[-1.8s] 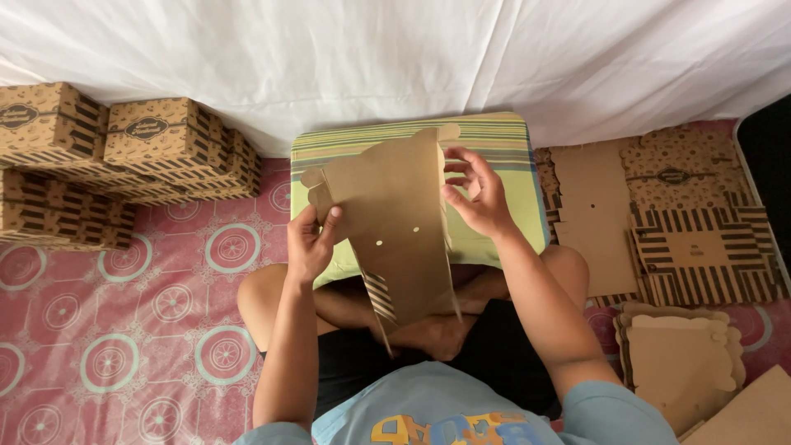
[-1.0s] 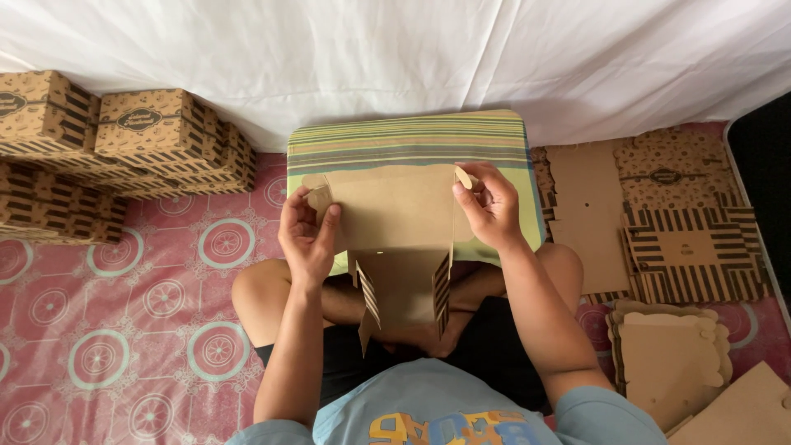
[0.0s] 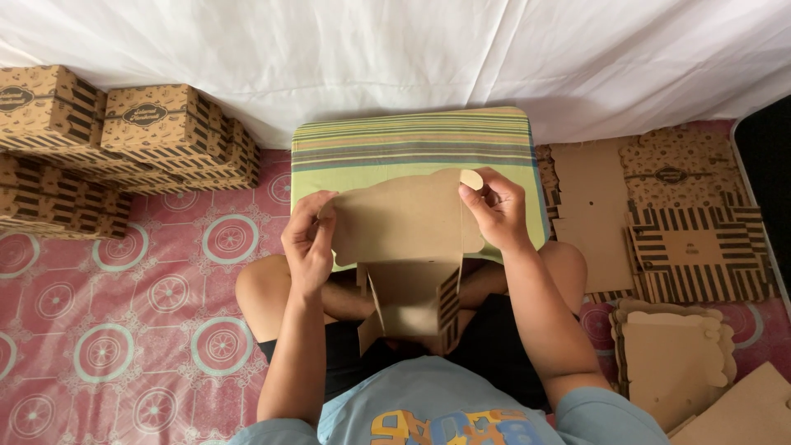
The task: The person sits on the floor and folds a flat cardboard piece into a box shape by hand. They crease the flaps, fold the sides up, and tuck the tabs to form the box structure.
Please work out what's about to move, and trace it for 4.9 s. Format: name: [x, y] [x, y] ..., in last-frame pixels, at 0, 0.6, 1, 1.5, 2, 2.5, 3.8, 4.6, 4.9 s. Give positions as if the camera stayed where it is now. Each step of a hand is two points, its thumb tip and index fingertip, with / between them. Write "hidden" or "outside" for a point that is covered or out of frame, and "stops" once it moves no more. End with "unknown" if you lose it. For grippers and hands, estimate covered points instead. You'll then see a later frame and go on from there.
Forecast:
brown cardboard box blank with striped flaps: [404, 250] [407, 254] [411, 257] [411, 263] [410, 266] [414, 292] [429, 415] stops
left hand: [328, 208]/[333, 201] [344, 215]/[335, 213] [347, 216]/[340, 210] [346, 218]/[344, 207] [357, 227]/[348, 214] [377, 247]/[373, 226] [428, 374]/[431, 378] [418, 364]/[421, 377] [410, 370]/[416, 385]
right hand: [462, 186]/[462, 182] [461, 196]/[458, 192] [463, 205]/[462, 191] [458, 202]/[456, 187] [458, 214]/[455, 198] [451, 241]/[465, 228] [437, 352]/[432, 361] [428, 353]/[429, 358] [426, 361]/[429, 366]

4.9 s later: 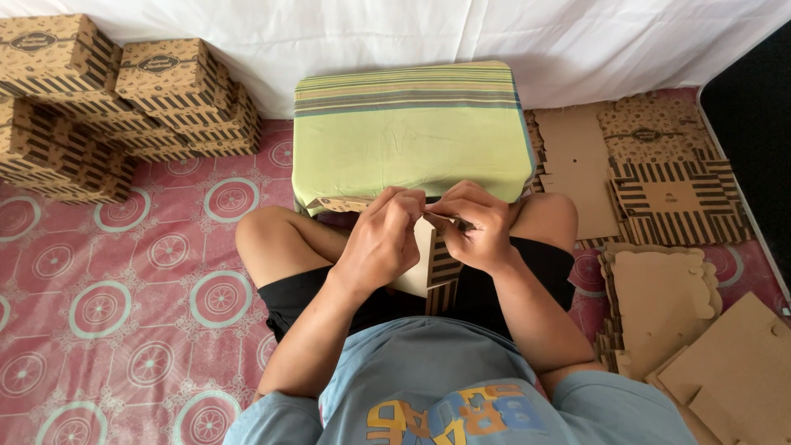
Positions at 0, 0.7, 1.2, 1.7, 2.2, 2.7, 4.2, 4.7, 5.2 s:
left hand: [412, 206]/[418, 215] [393, 199]/[403, 209] [385, 194]/[392, 196] [374, 193]/[382, 197] [361, 192]/[375, 188] [355, 188]/[354, 167] [429, 211]/[432, 219] [422, 209]/[423, 210] [398, 201]/[399, 206]
right hand: [426, 209]/[430, 212] [442, 203]/[444, 206] [447, 201]/[443, 204] [455, 204]/[457, 202] [466, 199]/[468, 199] [469, 200]/[474, 200] [438, 210]/[440, 216] [435, 211]/[438, 214] [446, 212]/[449, 212]

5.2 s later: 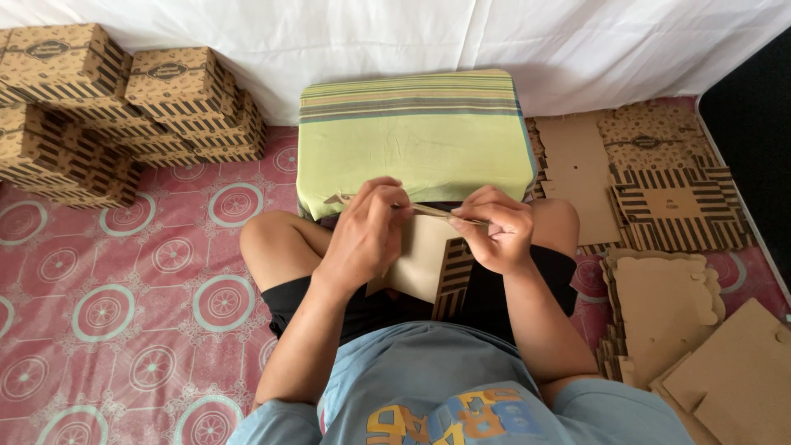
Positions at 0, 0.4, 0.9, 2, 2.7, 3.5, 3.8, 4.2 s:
brown cardboard box blank with striped flaps: [425, 256] [422, 254] [424, 253] [425, 251] [430, 232] [415, 247] [414, 243] [411, 241]
left hand: [402, 202]/[403, 207] [384, 201]/[387, 208] [373, 199]/[376, 201] [359, 205]/[348, 189] [413, 213]/[405, 204] [403, 222]/[414, 219] [398, 215]/[407, 211] [399, 217]/[407, 214]
right hand: [449, 214]/[453, 214] [463, 214]/[468, 211] [468, 214]/[473, 212] [486, 213]/[495, 212] [464, 198]/[468, 195] [421, 206]/[427, 212] [427, 192]/[434, 201] [429, 197]/[436, 204]

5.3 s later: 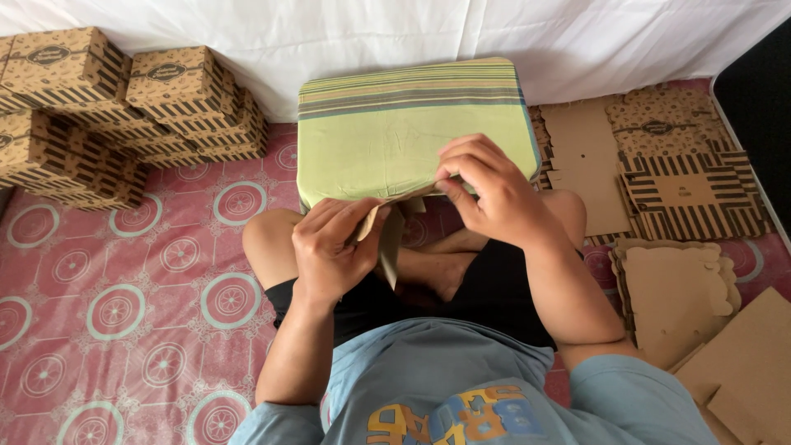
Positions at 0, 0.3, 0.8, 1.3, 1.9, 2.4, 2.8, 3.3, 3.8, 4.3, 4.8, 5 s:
left hand: [379, 207]/[382, 204] [375, 208]/[376, 207] [366, 208]/[366, 206] [361, 208]/[357, 205] [357, 208]/[353, 206] [397, 228]/[404, 220] [403, 234]/[410, 229] [397, 231]/[406, 226] [394, 229]/[402, 224] [389, 228]/[396, 225] [384, 223]/[388, 220] [384, 222]/[387, 221]
right hand: [437, 176]/[442, 183] [443, 175]/[448, 181] [450, 171]/[454, 174] [453, 174]/[455, 177] [463, 167]/[464, 171] [421, 221]/[416, 207] [417, 228]/[416, 235] [431, 214]/[431, 218] [432, 210]/[433, 215] [433, 208]/[434, 213] [433, 200]/[437, 202] [435, 198]/[442, 202]

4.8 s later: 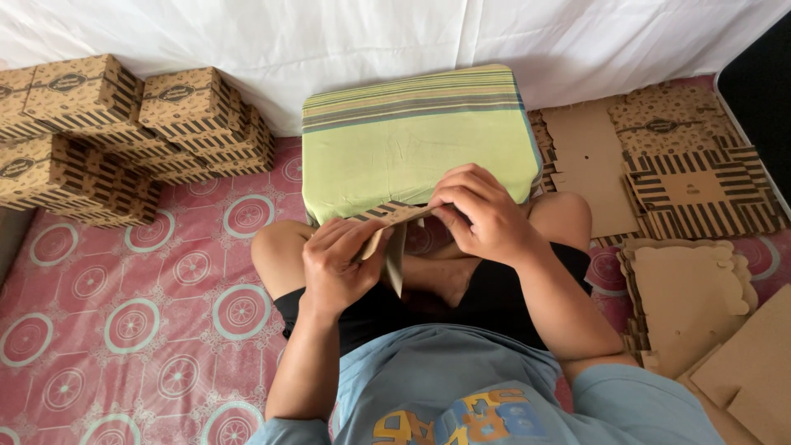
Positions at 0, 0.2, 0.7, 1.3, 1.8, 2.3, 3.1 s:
brown cardboard box blank with striped flaps: [394, 231] [393, 231] [392, 231] [387, 226] [383, 225] [381, 229] [368, 226]
left hand: [383, 230]/[386, 226] [383, 229]/[386, 227] [382, 228]/[382, 225] [371, 224]/[374, 223] [369, 224]/[367, 224] [366, 224]/[364, 223] [309, 187]/[300, 189]
right hand: [431, 205]/[434, 208] [433, 203]/[440, 207] [442, 198]/[447, 202] [448, 187]/[451, 189] [451, 182]/[454, 183] [461, 184]/[463, 188] [400, 290]/[407, 227]

